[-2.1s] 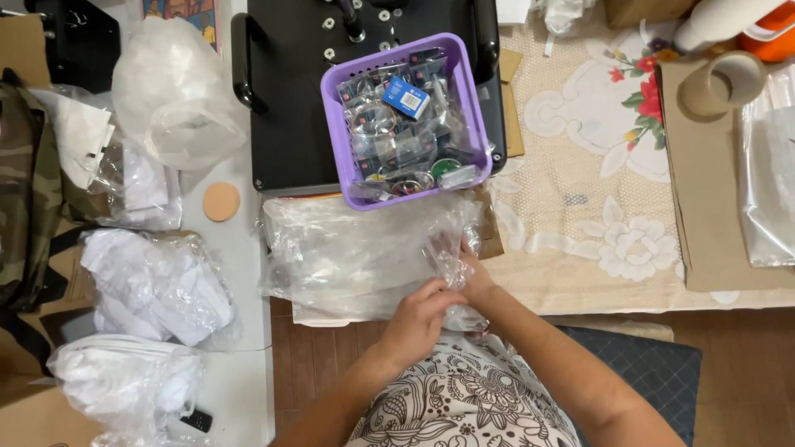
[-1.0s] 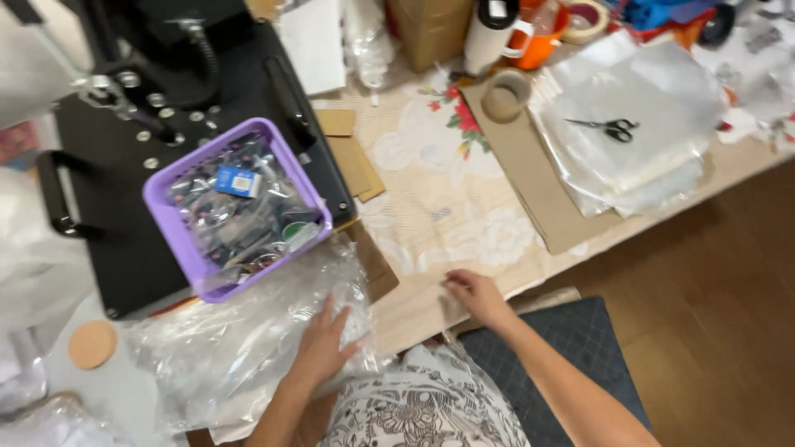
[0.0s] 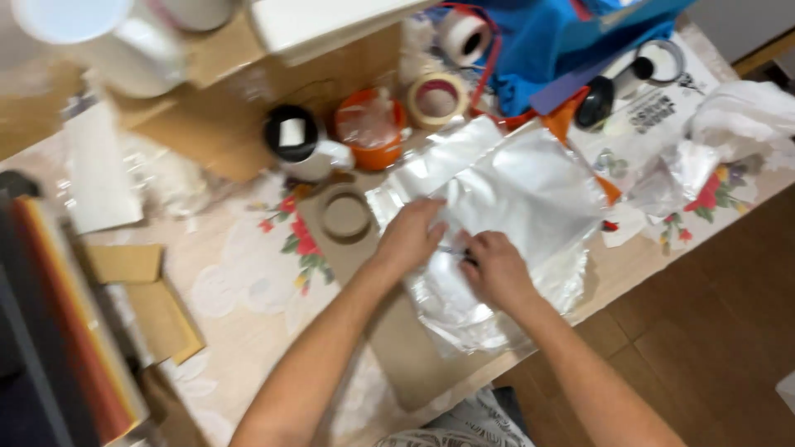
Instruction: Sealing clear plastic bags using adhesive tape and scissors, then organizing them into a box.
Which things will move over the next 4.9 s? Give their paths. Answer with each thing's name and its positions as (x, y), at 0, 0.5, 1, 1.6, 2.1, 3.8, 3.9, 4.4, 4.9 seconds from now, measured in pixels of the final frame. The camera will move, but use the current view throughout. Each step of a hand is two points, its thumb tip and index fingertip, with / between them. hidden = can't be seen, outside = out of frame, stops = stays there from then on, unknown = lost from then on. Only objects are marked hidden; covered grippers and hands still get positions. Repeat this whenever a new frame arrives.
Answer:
black-handled scissors: (465, 255) (577, 268) (576, 288) (408, 336) hidden outside outside (522, 290) (465, 305)
small stack of clear plastic bags: (519, 214) (523, 235) (463, 289) (344, 340) (292, 373) hidden hidden hidden hidden
left hand: (442, 231)/(441, 208) (488, 213)/(472, 196) (404, 291)/(397, 269) (309, 383)/(306, 353) outside/(258, 443) unknown
right hand: (462, 268)/(464, 242) (544, 276)/(561, 264) (554, 276)/(545, 277) (391, 349)/(383, 344) (354, 387)/(356, 366) outside outside (500, 287)/(510, 277) (449, 305)/(466, 276)

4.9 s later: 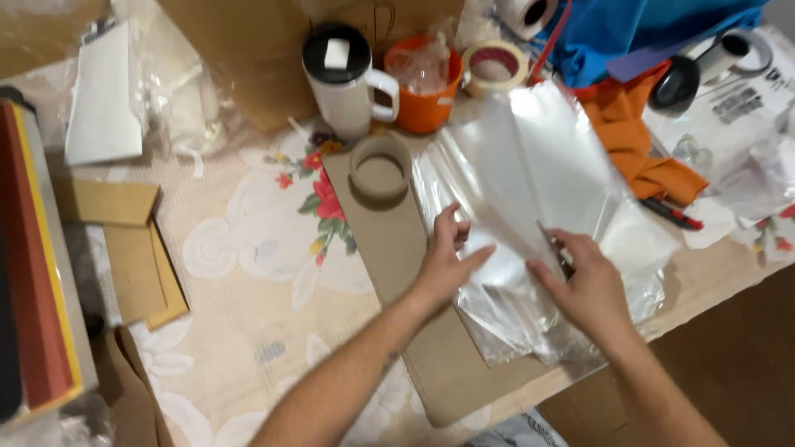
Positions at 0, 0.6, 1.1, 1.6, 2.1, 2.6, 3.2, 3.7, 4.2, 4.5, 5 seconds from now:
black-handled scissors: (559, 253) (780, 233) (635, 199) (653, 184) (634, 140) hidden hidden (652, 166) stops
thin folded stack of clear plastic bags: (534, 211) (534, 211) (549, 208) (545, 208) (318, 339) (320, 347) (313, 346) (316, 336) stops
left hand: (490, 250)/(457, 207) (618, 217)/(598, 207) (493, 220)/(463, 202) (508, 226)/(489, 203) (288, 366)/(253, 336) (353, 433)/(308, 377) (354, 441)/(310, 391) (355, 441)/(317, 387) (354, 444)/(307, 385) (450, 411)/(431, 344) (510, 239)/(505, 239)
right hand: (526, 266)/(545, 236) (740, 211)/(733, 206) (608, 209)/(610, 185) (634, 187)/(637, 165) (640, 141)/(635, 135) (420, 402)/(387, 316) (382, 407)/(377, 333) (504, 299)/(528, 264) (554, 260)/(587, 226) (601, 240)/(631, 213) (616, 226)/(619, 220)

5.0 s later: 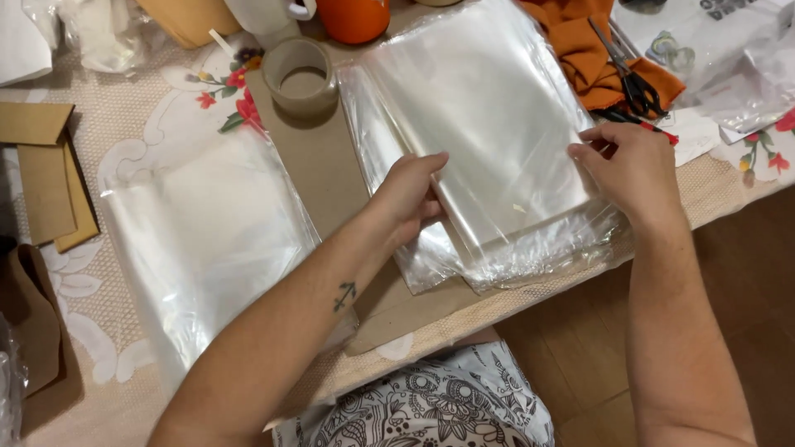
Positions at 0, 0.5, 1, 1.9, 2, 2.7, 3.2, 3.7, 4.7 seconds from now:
thin folded stack of clear plastic bags: (211, 248) (211, 248) (211, 248) (269, 342) (266, 351) (299, 285) (513, 147) (323, 194) (323, 194)
thick folded stack of clear plastic bags: (484, 124) (491, 109) (439, 112) (39, 228) (30, 230) (110, 247) (149, 255) (187, 247) (296, 249)
left hand: (441, 157)/(441, 161) (454, 125)/(451, 115) (303, 59)/(323, 53) outside outside unknown
right hand: (574, 146)/(581, 141) (651, 133)/(650, 123) (351, 280)/(363, 240) (193, 281)/(188, 256) (195, 280)/(189, 257) (332, 220)/(339, 217) (548, 112)/(548, 108) (346, 204)/(296, 226) (378, 234)/(389, 173)

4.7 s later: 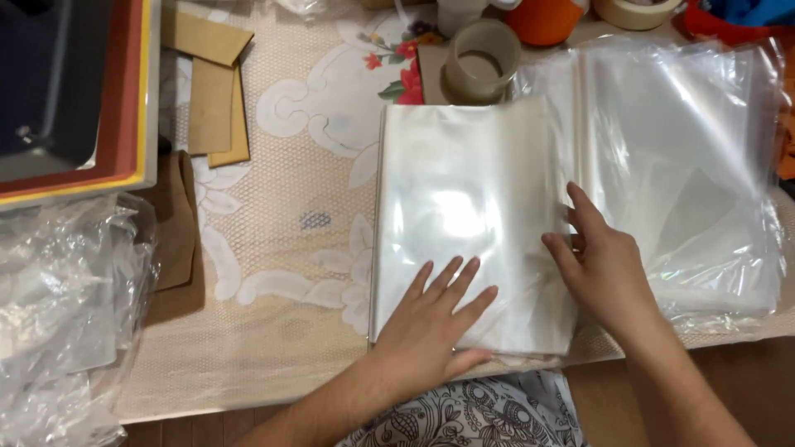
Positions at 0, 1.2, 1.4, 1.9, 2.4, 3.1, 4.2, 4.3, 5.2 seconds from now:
thick folded stack of clear plastic bags: (472, 230) (430, 227) (430, 227) (430, 227) (430, 227) (430, 227) (452, 232) (448, 231) (421, 245)
left hand: (493, 354)/(495, 286) (255, 343)/(227, 306) (195, 320)/(215, 294) (237, 306)/(239, 298) (217, 334)/(207, 306) (291, 345)/(247, 294) (387, 291)/(385, 279) (329, 277)/(328, 273) (236, 358)/(219, 361)
right hand: (550, 237)/(576, 181) (460, 361)/(428, 309) (465, 367)/(426, 314) (436, 371)/(411, 313) (297, 352)/(274, 273) (353, 264)/(336, 210) (532, 300)/(528, 271) (523, 322)/(510, 276) (526, 324)/(506, 312)

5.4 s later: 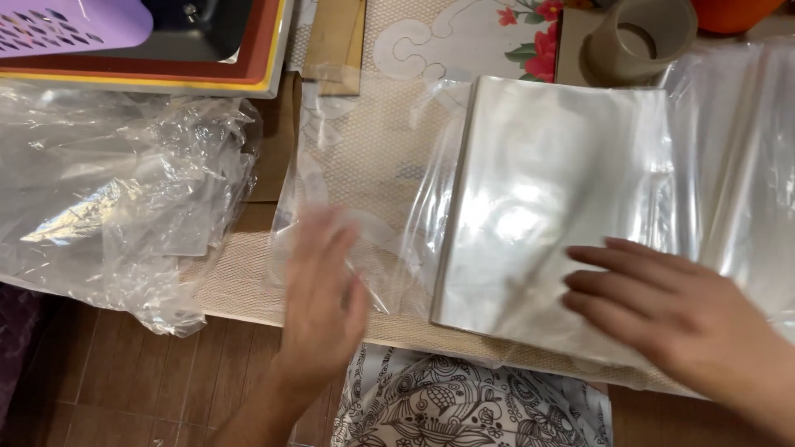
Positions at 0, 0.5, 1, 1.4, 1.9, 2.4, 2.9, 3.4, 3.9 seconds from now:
thick folded stack of clear plastic bags: (559, 217) (566, 224) (572, 216) (581, 214) (576, 211) (574, 207) (583, 201) (575, 205) (567, 218)
left hand: (356, 269)/(359, 227) (507, 192)/(505, 177) (516, 162)/(524, 174) (537, 172)/(528, 136) (556, 173)/(548, 182) (555, 174)/(544, 178) (528, 159)/(507, 119) (540, 171)/(535, 173) (321, 133)/(316, 130)
right hand: (590, 314)/(564, 298) (544, 219)/(573, 152) (546, 171)/(617, 116) (613, 167)/(577, 134) (523, 220)/(544, 151) (546, 193)/(582, 130) (581, 175)/(567, 138) (530, 206)/(551, 145) (571, 179)/(644, 121)

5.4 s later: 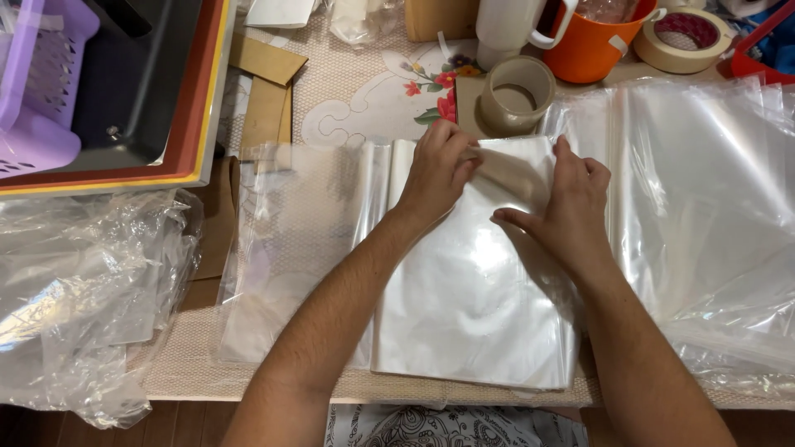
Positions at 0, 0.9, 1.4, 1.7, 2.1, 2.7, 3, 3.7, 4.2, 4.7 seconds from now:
thick folded stack of clear plastic bags: (478, 261) (469, 260) (471, 260) (472, 257) (468, 262) (452, 256) (452, 254) (465, 261) (466, 258) (462, 254)
left hand: (480, 161)/(478, 141) (480, 210)/(478, 195) (493, 198)/(482, 204) (485, 196)/(468, 195) (480, 189)/(469, 197) (287, 185)/(284, 179) (259, 188)/(264, 155) (490, 190)/(481, 182) (436, 179)/(433, 172) (291, 156)/(295, 126)
right hand: (494, 217)/(562, 141) (486, 237)/(482, 170) (477, 232)/(502, 162) (472, 234)/(493, 155) (492, 203)/(501, 165) (506, 185)/(519, 175) (527, 177)/(511, 180) (485, 236)/(499, 162) (502, 203)/(513, 165) (520, 171)/(527, 176)

